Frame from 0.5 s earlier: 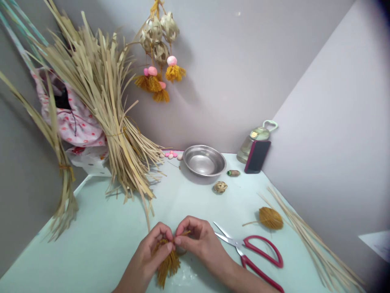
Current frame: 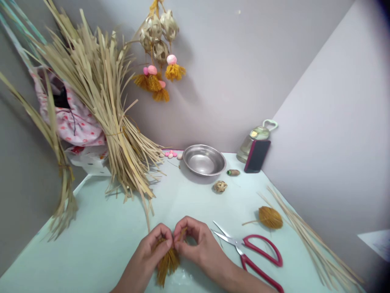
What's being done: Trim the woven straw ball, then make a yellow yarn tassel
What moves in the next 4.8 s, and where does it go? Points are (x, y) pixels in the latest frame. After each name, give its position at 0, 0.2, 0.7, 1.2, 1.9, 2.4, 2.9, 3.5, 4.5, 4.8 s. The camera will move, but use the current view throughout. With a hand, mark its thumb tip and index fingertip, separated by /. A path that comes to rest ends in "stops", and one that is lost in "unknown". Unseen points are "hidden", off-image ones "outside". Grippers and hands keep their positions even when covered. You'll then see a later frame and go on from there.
yellow yarn tassel: (166, 260) (166, 258) (166, 256) (169, 251) (170, 259) (165, 255) (169, 256) (171, 258) (169, 260) (169, 253)
left hand: (173, 236)/(168, 248) (173, 234)/(169, 245) (173, 232)/(169, 243) (170, 228)/(167, 239) (175, 235)/(171, 244) (163, 225)/(166, 240) (167, 226)/(167, 242) (176, 239)/(171, 246) (175, 238)/(169, 248) (170, 231)/(166, 244)
right hand: (176, 246)/(175, 239) (176, 245)/(176, 237) (174, 246)/(175, 238) (174, 241)/(176, 221) (174, 240)/(175, 217) (173, 242)/(174, 220) (173, 240)/(174, 219) (173, 241)/(174, 220) stops

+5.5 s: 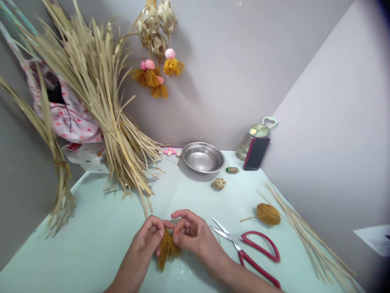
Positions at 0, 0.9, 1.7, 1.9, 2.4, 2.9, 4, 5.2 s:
yellow yarn tassel: (168, 247) (173, 255) (172, 255) (169, 251) (171, 249) (164, 247) (168, 243) (159, 252)
left hand: (166, 225)/(164, 236) (173, 232)/(170, 243) (169, 230)/(166, 241) (167, 230)/(162, 241) (172, 234)/(167, 241) (169, 228)/(165, 233) (168, 232)/(169, 234) (169, 232)/(165, 239)
right hand: (171, 240)/(172, 219) (172, 237)/(173, 219) (171, 239)/(172, 220) (172, 239)/(171, 221) (172, 232)/(173, 231) (169, 252)/(172, 242) (168, 243)/(174, 240) (182, 221)/(177, 216)

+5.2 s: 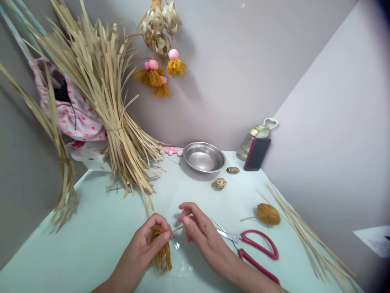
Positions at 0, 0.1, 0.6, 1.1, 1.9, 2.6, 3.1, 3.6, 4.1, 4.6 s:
yellow yarn tassel: (161, 248) (162, 249) (164, 249) (164, 251) (160, 253) (163, 258) (160, 252) (163, 256) stops
left hand: (171, 229)/(167, 236) (172, 231)/(168, 238) (170, 228)/(168, 237) (172, 232)/(170, 236) (171, 229)/(168, 239) (173, 231)/(170, 240) (170, 225)/(169, 238) (172, 230)/(169, 242) (170, 228)/(168, 240) (171, 232)/(168, 243)
right hand: (183, 218)/(178, 213) (180, 224)/(176, 227) (174, 228)/(178, 240) (175, 235)/(176, 237) (176, 243)/(174, 242) (177, 223)/(181, 246) (179, 224)/(179, 227) (172, 234)/(176, 234) (179, 221)/(181, 227) (180, 217)/(181, 226)

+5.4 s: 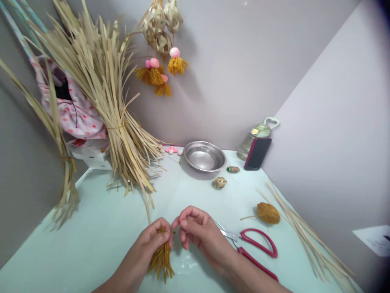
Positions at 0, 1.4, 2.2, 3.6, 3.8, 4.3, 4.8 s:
yellow yarn tassel: (161, 256) (163, 258) (158, 257) (163, 260) (164, 262) (160, 260) (166, 262)
left hand: (171, 230)/(167, 243) (175, 238)/(170, 247) (171, 230)/(165, 242) (175, 235)/(170, 248) (178, 236)/(171, 250) (175, 232)/(168, 246) (180, 242)/(178, 247)
right hand: (180, 222)/(181, 224) (181, 235)/(180, 243) (190, 208)/(190, 215) (178, 240)/(177, 247) (184, 238)/(181, 247) (188, 216)/(186, 219) (177, 230)/(176, 238)

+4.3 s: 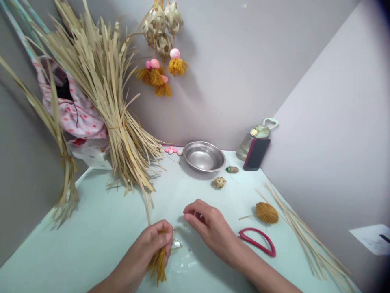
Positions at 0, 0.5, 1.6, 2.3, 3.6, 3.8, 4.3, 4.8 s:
yellow yarn tassel: (159, 259) (166, 261) (164, 250) (165, 251) (168, 256) (168, 262) outside outside
left hand: (175, 231)/(168, 244) (179, 241)/(178, 245) (175, 230)/(172, 238) (174, 230)/(172, 236) (181, 239)/(179, 240) (180, 243)/(180, 238) (181, 263)/(178, 271) (186, 289)/(179, 292)
right hand: (187, 215)/(185, 219) (177, 229)/(175, 237) (174, 228)/(181, 250) (172, 232)/(176, 238) (173, 228)/(175, 234) (182, 234)/(182, 240) outside outside

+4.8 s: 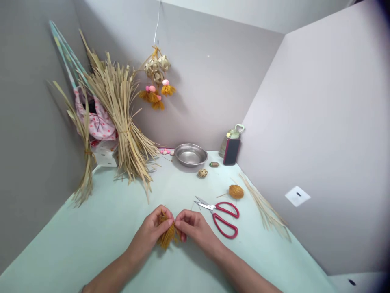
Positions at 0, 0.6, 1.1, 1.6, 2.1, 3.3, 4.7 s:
yellow yarn tassel: (168, 232) (170, 237) (166, 236) (168, 239) stops
left hand: (174, 217)/(170, 222) (179, 222)/(175, 226) (174, 217)/(171, 224) (175, 221)/(171, 227) (176, 223)/(173, 229) stops
right hand: (175, 220)/(177, 226) (176, 217)/(179, 225) (171, 230)/(175, 234) (184, 214)/(180, 213) (176, 221)/(179, 229) (173, 231)/(175, 232) (177, 233)/(173, 232)

